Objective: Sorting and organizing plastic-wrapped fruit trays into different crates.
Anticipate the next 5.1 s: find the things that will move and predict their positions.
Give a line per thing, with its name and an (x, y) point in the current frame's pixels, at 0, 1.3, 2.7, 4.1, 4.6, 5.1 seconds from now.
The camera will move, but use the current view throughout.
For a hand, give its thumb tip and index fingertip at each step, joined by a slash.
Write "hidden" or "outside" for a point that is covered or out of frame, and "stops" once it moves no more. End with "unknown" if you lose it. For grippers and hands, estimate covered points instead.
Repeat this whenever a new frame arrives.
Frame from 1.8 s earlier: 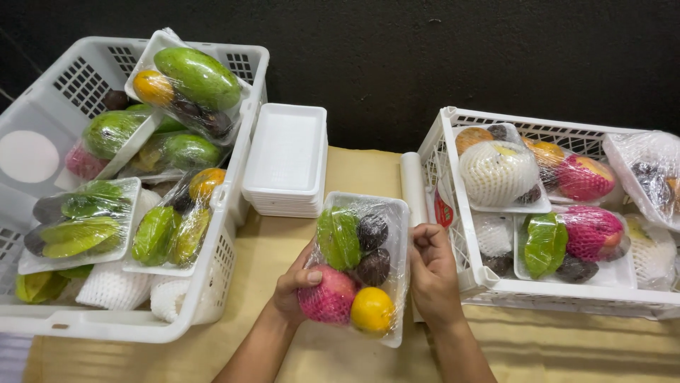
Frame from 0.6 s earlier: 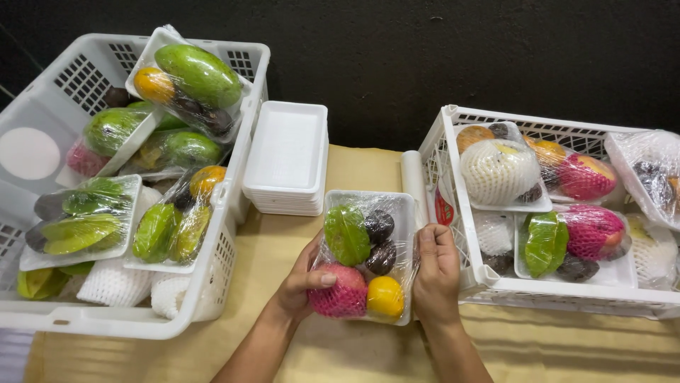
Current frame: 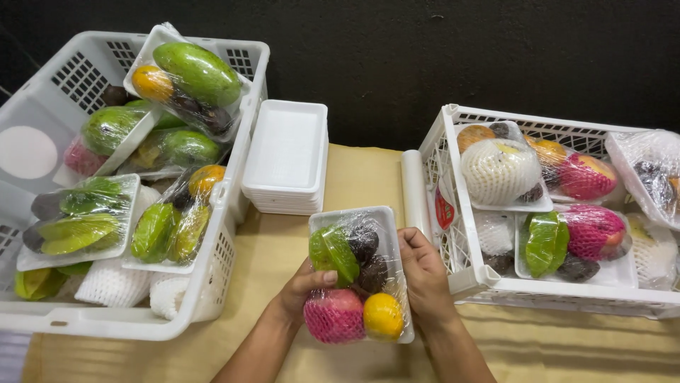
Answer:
wrapped tray with pink-netted apple, starfruit, orange and dark fruits: (358, 276) (355, 295) (342, 252) (364, 243) (363, 277) (352, 260)
left hand: (337, 277)/(367, 245) (336, 275)/(370, 254) (313, 238)/(337, 222) (314, 227)/(341, 221) (342, 249)/(362, 234) (330, 246)/(348, 226)
right hand: (397, 240)/(392, 246) (402, 246)/(398, 222) (381, 283)/(367, 236) (448, 222)/(417, 203) (402, 232)/(376, 226) (380, 255)/(390, 215)

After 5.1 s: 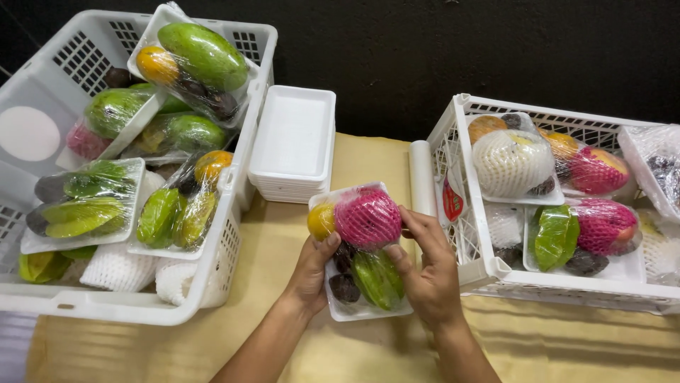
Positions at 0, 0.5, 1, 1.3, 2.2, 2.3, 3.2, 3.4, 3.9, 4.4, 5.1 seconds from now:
left hand: (339, 237)/(356, 217) (336, 231)/(347, 212) (336, 237)/(346, 214) (336, 239)/(346, 213) (338, 251)/(353, 221) (335, 251)/(351, 219) (334, 254)/(350, 223) (332, 252)/(348, 222) (332, 251)/(347, 220) (334, 250)/(351, 222) (342, 250)/(353, 225)
right hand: (390, 247)/(401, 207) (382, 246)/(392, 210) (400, 249)/(403, 250) (410, 240)/(406, 242) (411, 249)/(411, 249) (413, 247)/(411, 247) (413, 256)/(408, 259) (414, 251)/(413, 258) (413, 251)/(421, 232) (420, 241)/(428, 230) (422, 227)/(411, 227)

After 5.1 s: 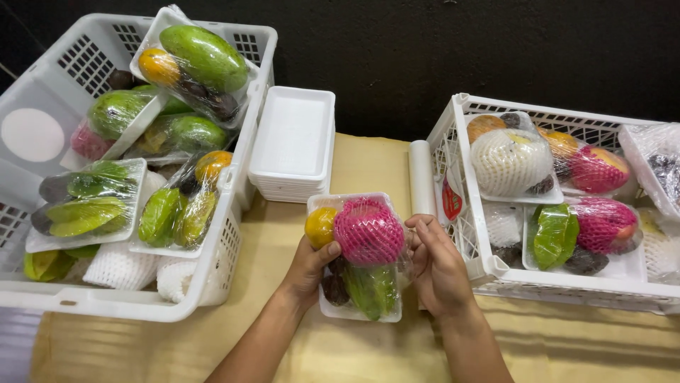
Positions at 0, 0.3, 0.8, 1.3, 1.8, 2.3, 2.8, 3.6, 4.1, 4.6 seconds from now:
wrapped tray with pink-netted apple, starfruit, orange and dark fruits: (356, 256) (361, 260) (359, 254) (356, 262) (363, 272) (367, 269) (361, 252) (367, 273) stops
left hand: (341, 247)/(352, 222) (356, 251)/(356, 220) (356, 243)/(355, 218) (334, 250)/(351, 221) (337, 260)/(361, 227) (346, 245)/(368, 230) (321, 231)/(359, 217) (346, 254)/(369, 232) (321, 246)/(376, 234) (331, 239)/(376, 233)
right hand: (420, 225)/(410, 224) (421, 225)/(423, 216) (433, 220)/(428, 213) (410, 228)/(417, 221) (396, 233)/(402, 224) (380, 236)/(387, 230) (373, 253)/(380, 226) (417, 236)/(406, 221) (418, 227)/(415, 234) (400, 232)/(395, 234)

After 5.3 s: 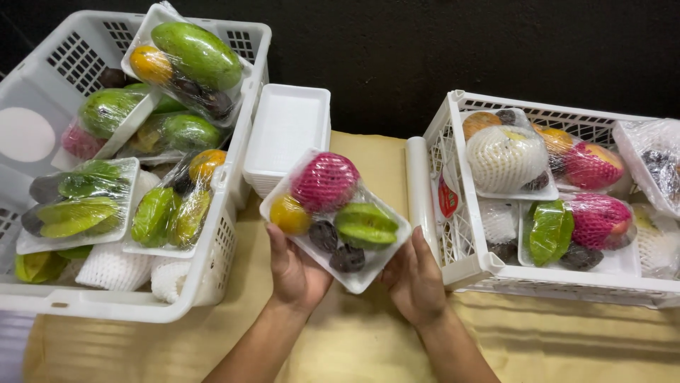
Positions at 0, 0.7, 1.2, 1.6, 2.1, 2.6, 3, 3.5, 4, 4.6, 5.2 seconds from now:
wrapped tray with pink-netted apple, starfruit, orange and dark fruits: (335, 220) (365, 238) (349, 216) (345, 212) (352, 219) (350, 209) (369, 228) (363, 228) (363, 231) (535, 234) (580, 230)
left hand: (268, 227)/(308, 184) (302, 221)/(333, 204) (293, 224)/(293, 180) (288, 224)/(306, 188) (294, 228)/(313, 195) (324, 240)/(310, 197) (331, 245)/(342, 203) (288, 206)/(341, 195) (280, 212)/(317, 188) (456, 210)/(477, 216) (515, 202)/(496, 228)
right hand: (418, 228)/(378, 219) (433, 220)/(406, 207) (414, 240)/(420, 227) (415, 235)/(415, 239) (412, 237)/(415, 235) (407, 247)/(395, 206) (445, 215)/(420, 207) (439, 218)/(413, 209) (449, 225)/(435, 202) (628, 239)/(617, 201) (658, 234)/(646, 207)

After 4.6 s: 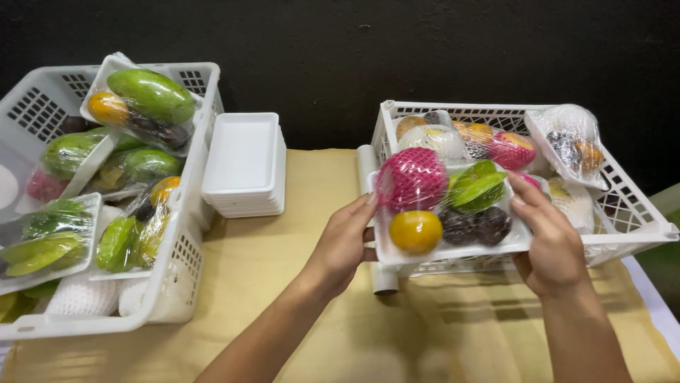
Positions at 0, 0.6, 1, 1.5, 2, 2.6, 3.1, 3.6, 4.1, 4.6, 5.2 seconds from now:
wrapped tray with pink-netted apple, starfruit, orange and dark fruits: (448, 210) (486, 203) (479, 203) (480, 205) (488, 205) stops
left hand: (376, 196)/(395, 199) (429, 185)/(417, 209) (418, 185)/(414, 199) (421, 191)/(414, 196) (420, 210)/(413, 207) (289, 260)/(284, 250) (274, 273)/(272, 259) (272, 276)/(270, 262) (131, 230)/(143, 206) (117, 115)/(105, 136) (116, 111)/(116, 131)
right hand: (516, 202)/(508, 173) (551, 197)/(543, 177) (548, 197)/(536, 179) (544, 198)/(540, 180) (548, 195)/(552, 179) (372, 260)/(377, 234) (301, 299)/(302, 271) (299, 303)/(301, 270) (234, 189)/(242, 160) (159, 101)/(180, 83) (130, 88)/(166, 76)

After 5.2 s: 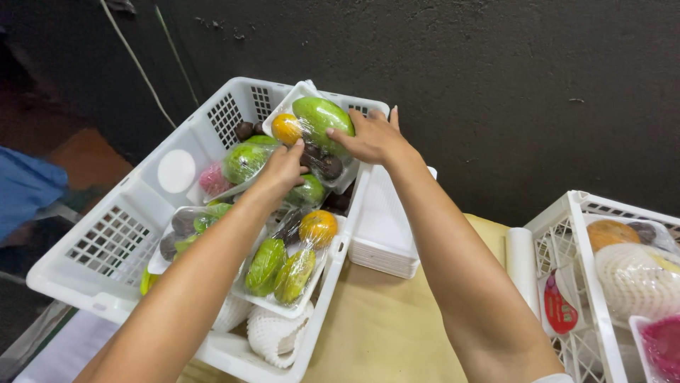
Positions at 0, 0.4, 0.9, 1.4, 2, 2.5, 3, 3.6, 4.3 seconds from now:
wrapped tray with green mango, orange and dark fruits: (314, 132) (315, 120) (386, 146) (486, 349) (463, 366) (456, 362) (456, 368) (455, 361) (451, 354)
left hand: (302, 140)/(288, 153) (300, 131)/(278, 133) (390, 144)/(366, 136) (517, 375)/(471, 304) (461, 355)/(464, 320) (452, 350)/(457, 319) (453, 352)/(466, 325) (447, 348)/(457, 323) (443, 340)/(451, 316)
right hand: (327, 125)/(351, 114) (325, 123)/(345, 105) (418, 164)/(445, 150) outside/(556, 361) (529, 330)/(523, 330) (532, 329)/(530, 338) (527, 344)/(520, 337) (532, 344)/(518, 345) (534, 346)/(527, 353)

